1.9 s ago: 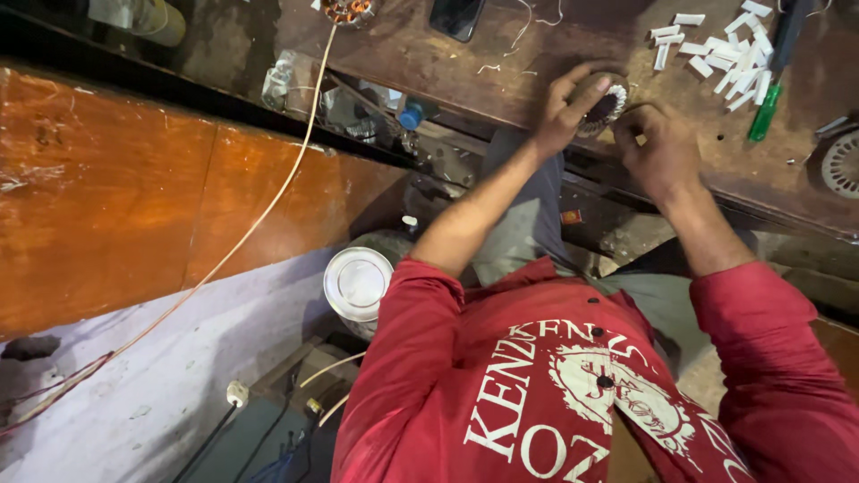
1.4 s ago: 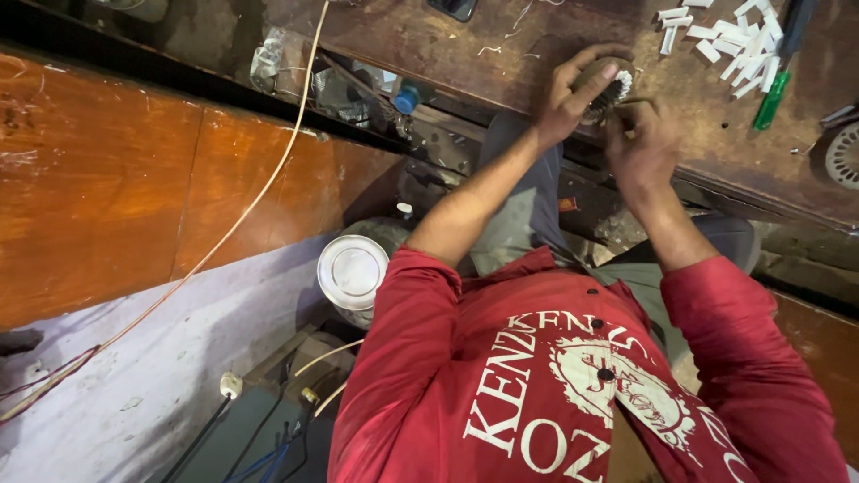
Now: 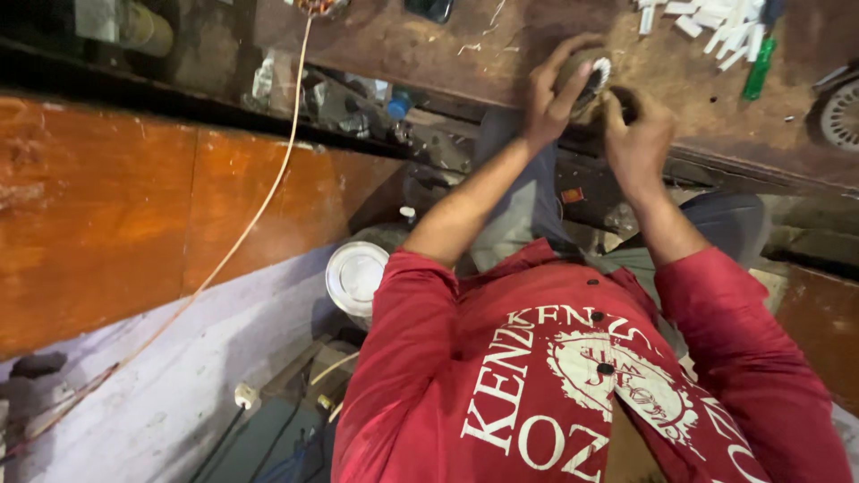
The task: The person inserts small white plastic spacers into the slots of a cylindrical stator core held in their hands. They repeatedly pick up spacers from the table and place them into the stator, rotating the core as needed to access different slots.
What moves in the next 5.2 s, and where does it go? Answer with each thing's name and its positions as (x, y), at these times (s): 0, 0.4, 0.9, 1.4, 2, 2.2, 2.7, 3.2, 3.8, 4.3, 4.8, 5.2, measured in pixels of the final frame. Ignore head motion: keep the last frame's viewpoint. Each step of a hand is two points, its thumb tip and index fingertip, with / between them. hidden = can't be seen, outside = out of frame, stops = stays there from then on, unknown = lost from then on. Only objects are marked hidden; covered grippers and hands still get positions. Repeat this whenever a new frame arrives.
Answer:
cylindrical slotted stator core: (585, 78) (590, 89) (602, 99) (604, 95) (596, 107) (597, 103) (603, 112) (620, 112) (591, 84) (572, 82) (579, 84) (569, 86)
small white plastic spacer: hidden hidden hidden hidden hidden hidden hidden hidden hidden hidden (629, 85) (585, 105)
left hand: (586, 69)/(596, 42) (593, 73)/(599, 48) (610, 89)/(617, 54) (609, 88)/(616, 61) (592, 86)/(581, 75) (588, 87)/(580, 79) (594, 94)/(589, 83) (607, 84)/(589, 61) (587, 62)/(599, 52) (570, 64)/(579, 53) stops
right hand: (610, 98)/(615, 90) (605, 92)/(608, 99) (618, 98)/(617, 100) (608, 111)/(641, 70) (571, 140)/(632, 86) (571, 138)/(632, 84) (575, 144)/(639, 97) (582, 136)/(650, 76) (670, 49)/(682, 39) (649, 50)/(666, 49) (629, 92)/(632, 81) (591, 110)/(592, 103)

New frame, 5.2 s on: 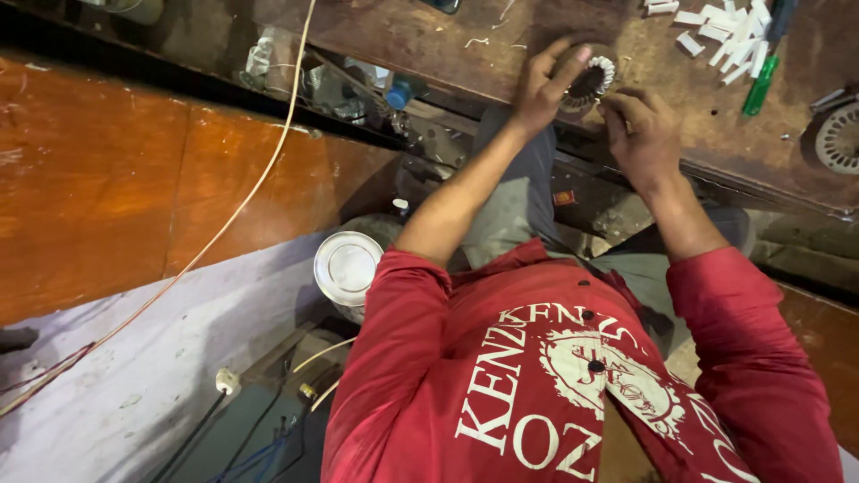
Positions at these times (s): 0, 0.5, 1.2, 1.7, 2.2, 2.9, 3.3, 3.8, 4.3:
cylindrical slotted stator core: (584, 79) (588, 78) (587, 72) (595, 83) (597, 85) (607, 83) (607, 78) (600, 80) (600, 83)
left hand: (583, 55)/(597, 45) (588, 60)/(589, 40) (587, 55)/(594, 44) (590, 73)/(602, 47) (594, 72)/(602, 43) (603, 84)/(612, 53) (601, 72)/(610, 45) (597, 71)/(594, 47) (593, 69)/(590, 48)
right hand: (606, 104)/(608, 97) (597, 104)/(606, 95) (602, 103)/(607, 88) (609, 115)/(610, 101) (608, 101)/(604, 103) (611, 98)/(604, 104) (687, 73)/(688, 64) (688, 72)/(695, 56) (711, 71)/(716, 53)

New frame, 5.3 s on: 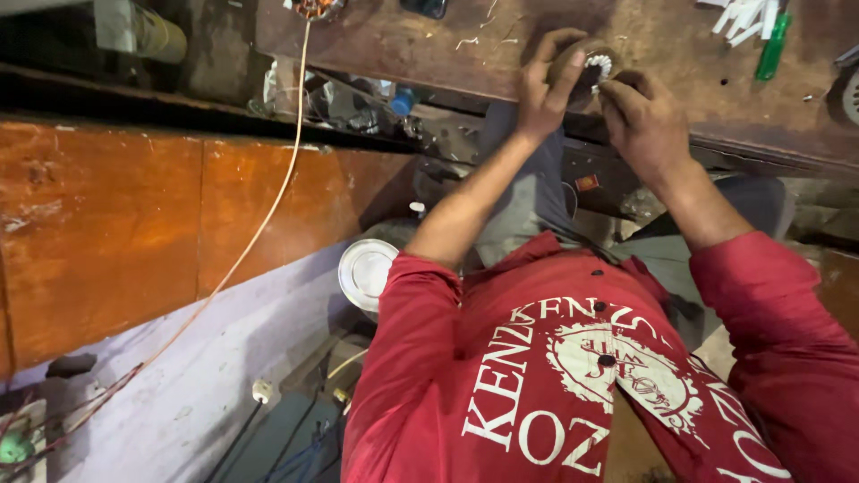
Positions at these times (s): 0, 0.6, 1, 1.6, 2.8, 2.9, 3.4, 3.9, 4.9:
cylindrical slotted stator core: (585, 72) (587, 74) (586, 76) (591, 75) (598, 81) (592, 99) (617, 106) stops
left hand: (578, 55)/(580, 37) (580, 58)/(584, 40) (581, 62)/(584, 41) (584, 63)/(586, 42) (588, 77)/(594, 44) (588, 83)/(603, 53) (601, 92)/(594, 71) (606, 96)/(599, 67) (611, 90)/(608, 72)
right hand: (606, 100)/(606, 87) (613, 96)/(614, 87) (613, 109)/(614, 91) (608, 106)/(604, 92) (589, 109)/(626, 71) (574, 128)/(633, 68) (585, 134)/(652, 91) (588, 140)/(653, 96) (589, 133)/(653, 95)

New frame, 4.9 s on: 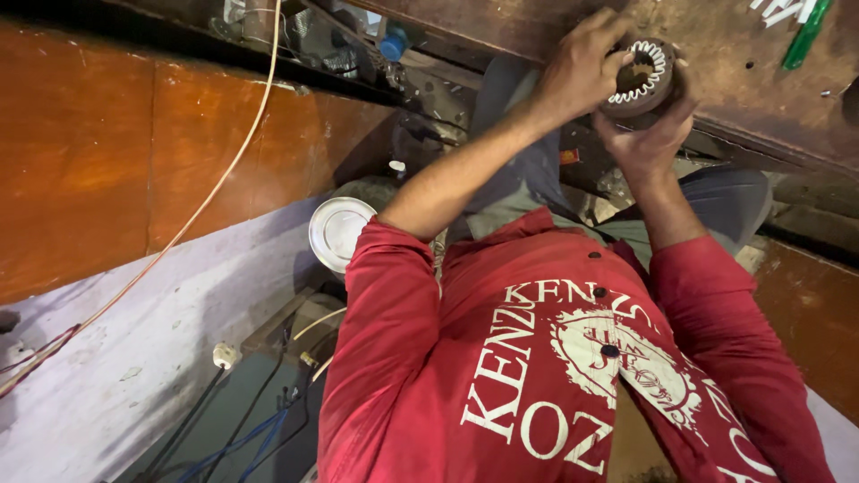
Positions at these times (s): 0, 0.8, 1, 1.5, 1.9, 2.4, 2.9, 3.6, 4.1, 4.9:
cylindrical slotted stator core: (639, 79) (634, 71) (639, 56) (630, 44) (628, 42) (628, 38) (607, 18) stops
small white plastic spacer: hidden hidden hidden hidden hidden outside (650, 32) (627, 41) (624, 45) (620, 53)
left hand: (627, 55)/(627, 34) (622, 42)/(621, 29) (633, 26)/(634, 3) (632, 15)/(631, 25) unknown
right hand: (598, 102)/(678, 66) (592, 101)/(677, 57) (596, 91)/(682, 34) (636, 64)/(666, 17) (627, 71)/(665, 29) outside (660, 41)/(665, 35) (630, 54)/(639, 49) (622, 73)/(621, 58) (621, 67)/(630, 47)

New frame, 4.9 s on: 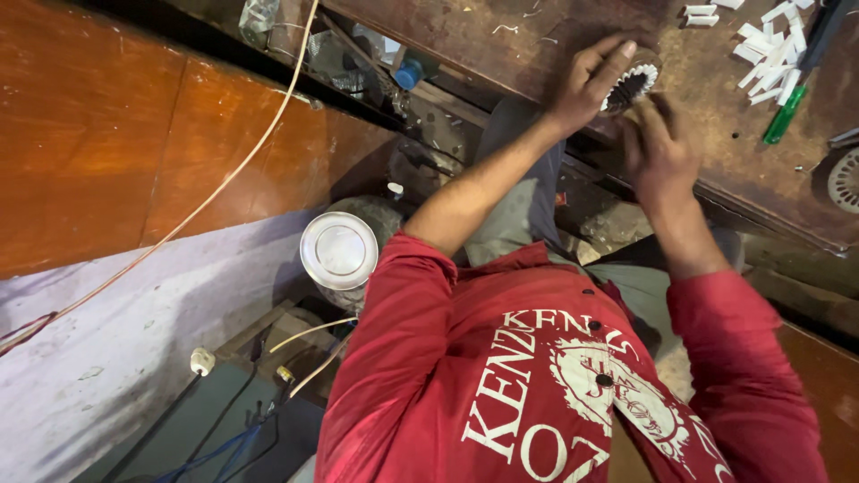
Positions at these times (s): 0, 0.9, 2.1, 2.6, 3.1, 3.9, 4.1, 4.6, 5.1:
cylindrical slotted stator core: (627, 85) (633, 87) (634, 93) (639, 93) (636, 117) (643, 135) (641, 137) (640, 129) (649, 107)
left hand: (627, 54)/(644, 46) (630, 61)/(650, 52) (627, 66)/(646, 52) (630, 72)/(647, 60) (632, 83)/(658, 68) (630, 117)/(639, 92) (629, 120)/(637, 95) (636, 92)/(618, 69) (652, 92)/(666, 58)
right hand: (633, 126)/(644, 109) (647, 108)/(646, 110) (643, 103)/(634, 111) (640, 110)/(641, 111) (600, 147)/(688, 94) (602, 149)/(681, 115) (599, 151)/(679, 117) (600, 149)/(681, 109) (621, 146)/(713, 39)

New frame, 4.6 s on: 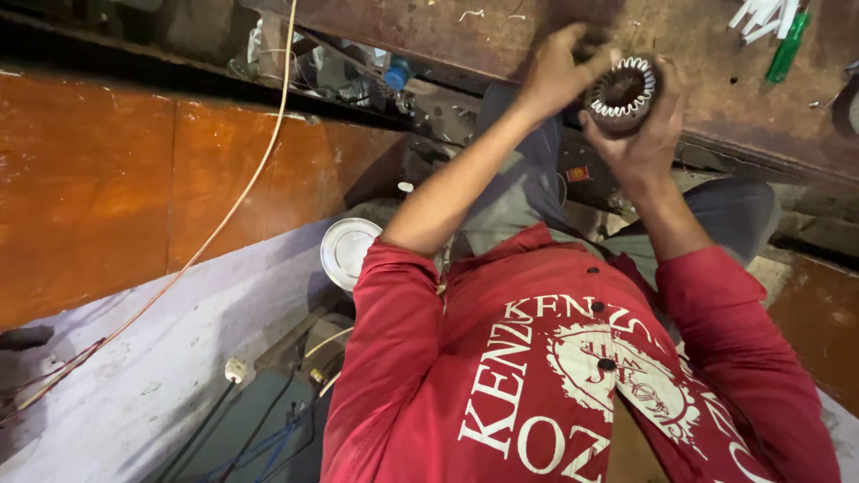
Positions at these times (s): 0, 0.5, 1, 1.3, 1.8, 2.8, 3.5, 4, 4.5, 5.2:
cylindrical slotted stator core: (621, 93) (624, 69) (589, 48) (607, 56) (599, 60) (605, 66) (605, 72) (606, 69) stops
small white plastic spacer: hidden hidden hidden hidden (657, 77) hidden (620, 89) (624, 80) (625, 89) hidden
left hand: (616, 53)/(596, 31) (628, 52)/(640, 12) (607, 51)/(606, 15) (626, 61)/(628, 39) (606, 59)/(620, 27) (617, 61)/(633, 24) stops
right hand: (584, 119)/(661, 65) (599, 115)/outside (655, 5)/outside (668, 51)/(675, 41) (661, 87)/(669, 78) (629, 94)/(638, 86) (634, 98)/(635, 87) (632, 94)/(632, 79) (637, 90)/(632, 78) (636, 86)/(643, 77)

